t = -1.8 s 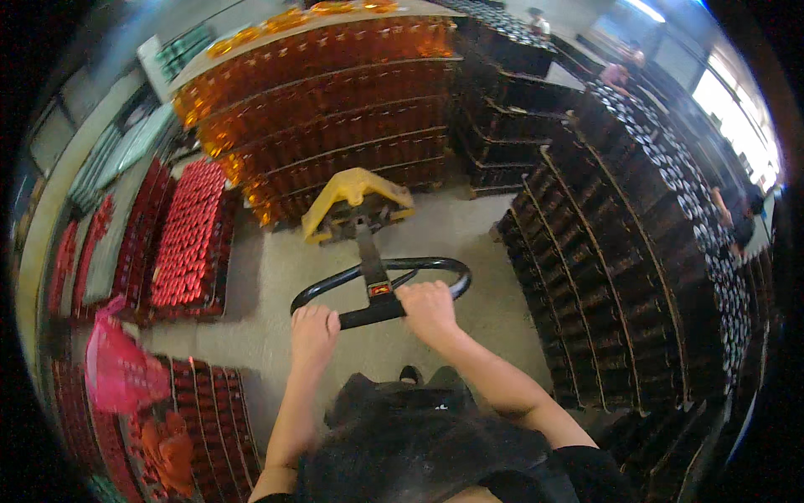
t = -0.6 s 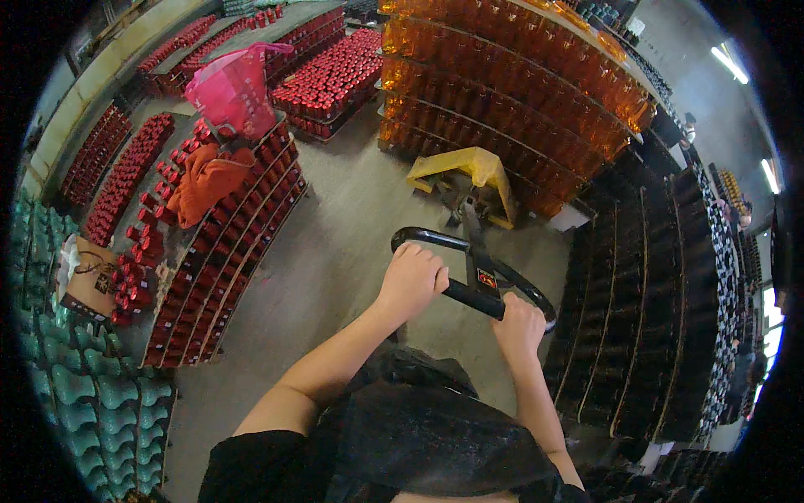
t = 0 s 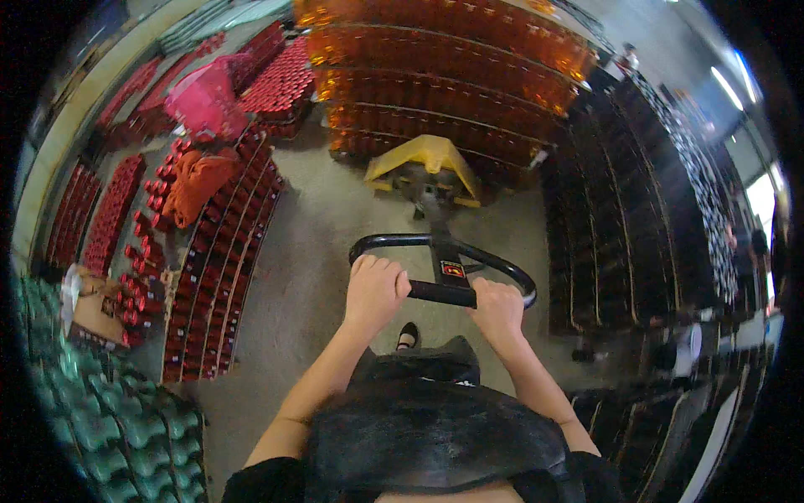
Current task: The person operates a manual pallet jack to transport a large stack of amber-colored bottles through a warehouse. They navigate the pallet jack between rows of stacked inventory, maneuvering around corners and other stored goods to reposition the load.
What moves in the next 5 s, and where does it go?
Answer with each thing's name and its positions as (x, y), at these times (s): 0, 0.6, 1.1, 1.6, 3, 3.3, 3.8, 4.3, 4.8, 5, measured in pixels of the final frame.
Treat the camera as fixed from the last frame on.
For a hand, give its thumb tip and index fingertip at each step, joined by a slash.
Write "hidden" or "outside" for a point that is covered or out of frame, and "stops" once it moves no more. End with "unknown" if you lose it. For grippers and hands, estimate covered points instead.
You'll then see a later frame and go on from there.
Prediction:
yellow manual pallet jack: (430, 191) (419, 322) (423, 435) outside outside outside hidden outside hidden hidden
pallet stack of amber bottles: (440, 78) (451, 182) (486, 326) outside hidden hidden hidden hidden hidden hidden
left hand: (404, 275)/(397, 276) (355, 404)/(348, 405) (341, 495)/(337, 492) outside outside outside unknown
right hand: (469, 306)/(478, 295) (435, 415)/(440, 413) (415, 497)/(418, 497) outside outside outside unknown

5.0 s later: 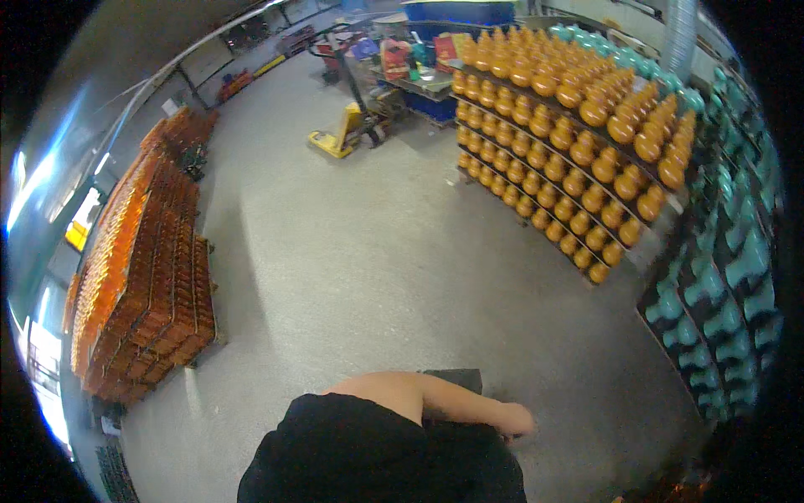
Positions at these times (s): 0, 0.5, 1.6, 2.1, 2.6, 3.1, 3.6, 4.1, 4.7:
yellow manual pallet jack: hidden hidden (478, 497) (420, 427) (359, 309) hidden hidden hidden (231, 195)
pallet stack of amber bottles: (685, 488) hidden outside outside (395, 288) hidden hidden hidden (214, 157)
left hand: (506, 441)/(512, 436) (347, 381)/(336, 379) (359, 303)/(360, 304) (302, 273)/(303, 275) unknown
right hand: outside (553, 493)/(564, 498) outside (361, 442)/(374, 474) (290, 353)/(301, 381) (297, 213)/(307, 225) (258, 173)/(270, 176) (251, 172)/(259, 176) (223, 197)/(223, 207)

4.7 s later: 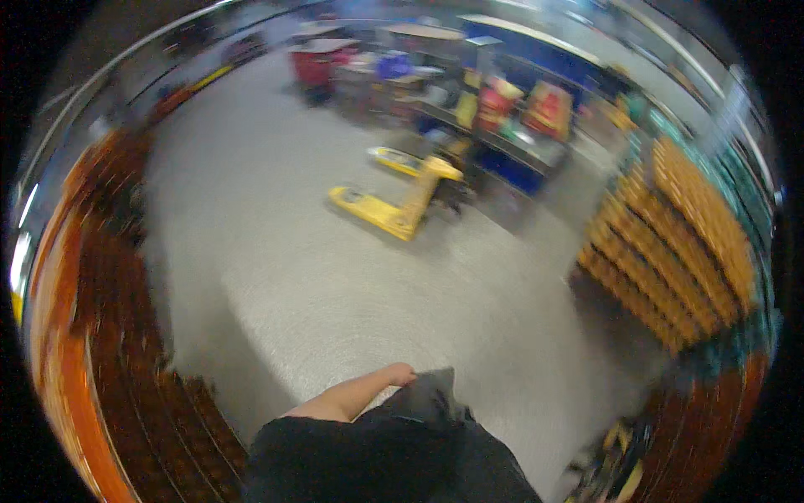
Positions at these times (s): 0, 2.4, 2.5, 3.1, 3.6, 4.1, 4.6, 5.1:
right hand: (602, 474)/(610, 481) (328, 348)/(327, 350) (284, 314)/(284, 317) (216, 221)/(219, 223) (266, 185)/(271, 185) (191, 162)/(194, 164) (195, 143)/(198, 144) (190, 121)/(192, 123)

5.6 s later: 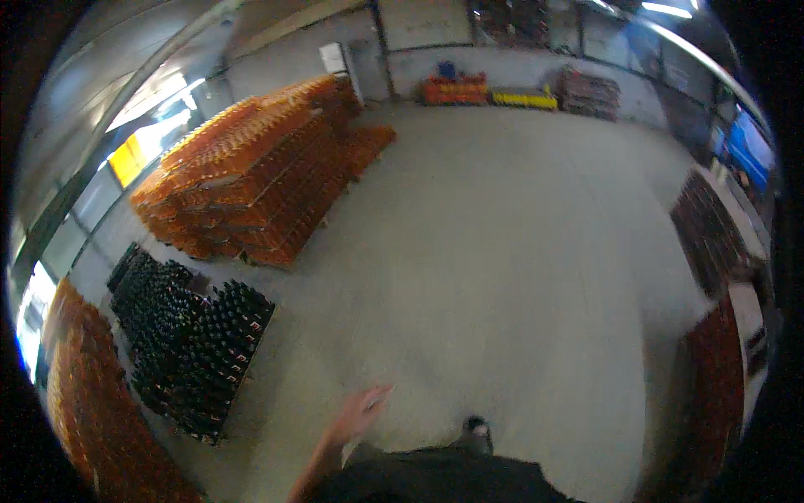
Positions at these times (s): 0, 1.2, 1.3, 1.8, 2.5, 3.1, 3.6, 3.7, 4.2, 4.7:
right hand: (516, 470)/(519, 470) (376, 492)/(377, 484) outside/(350, 501) outside outside unknown

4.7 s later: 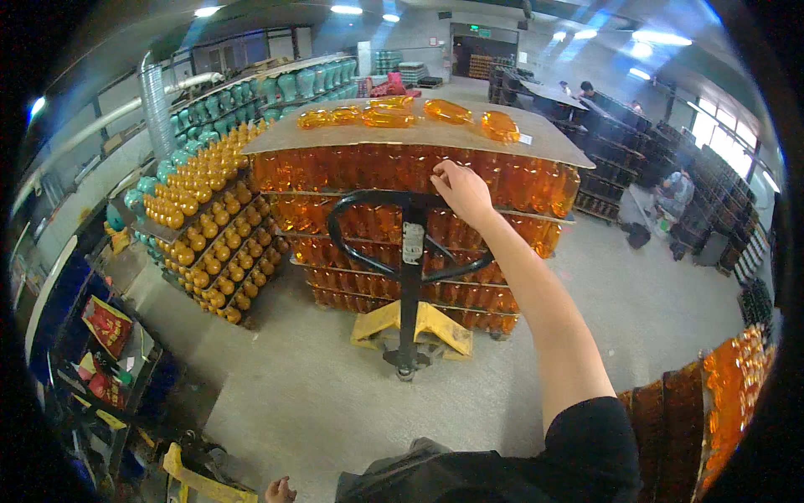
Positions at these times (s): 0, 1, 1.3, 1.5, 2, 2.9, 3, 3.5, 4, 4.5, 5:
yellow manual pallet jack: (410, 329) (404, 340) (411, 356) (410, 360) (410, 379) (416, 436) (419, 444) (421, 483) outside outside outside
pallet stack of amber bottles: (415, 220) (406, 238) (418, 250) (416, 250) (417, 273) (421, 350) (426, 362) (432, 423) (428, 487) outside outside
left hand: (286, 479)/(288, 474) (323, 419)/(320, 429) (356, 494)/(345, 499) outside outside outside unknown
right hand: (435, 182)/(441, 177) (382, 461)/(420, 453) outside outside outside outside unknown

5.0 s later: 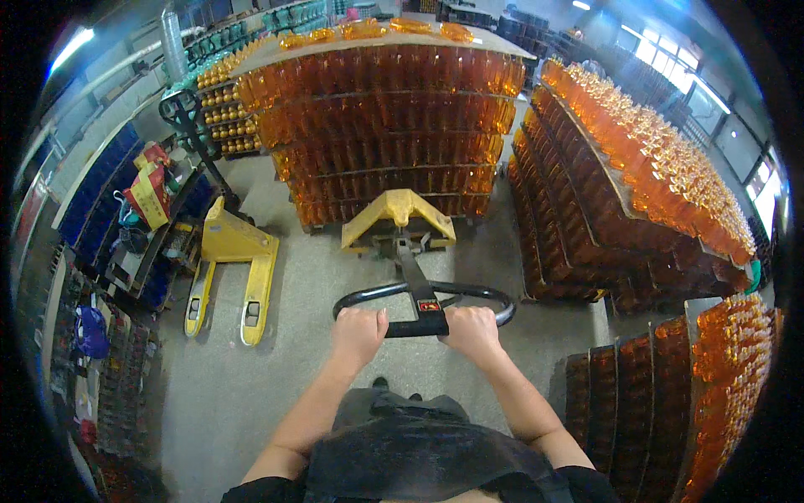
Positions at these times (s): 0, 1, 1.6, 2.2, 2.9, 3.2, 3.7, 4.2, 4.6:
yellow manual pallet jack: (401, 236) (380, 421) outside outside outside hidden hidden hidden hidden
pallet stack of amber bottles: (387, 126) (368, 288) (347, 479) outside hidden hidden hidden hidden hidden
left hand: (386, 312)/(374, 326) (340, 478)/(332, 476) outside outside unknown
right hand: (443, 336)/(454, 324) (404, 492)/(416, 487) outside outside unknown

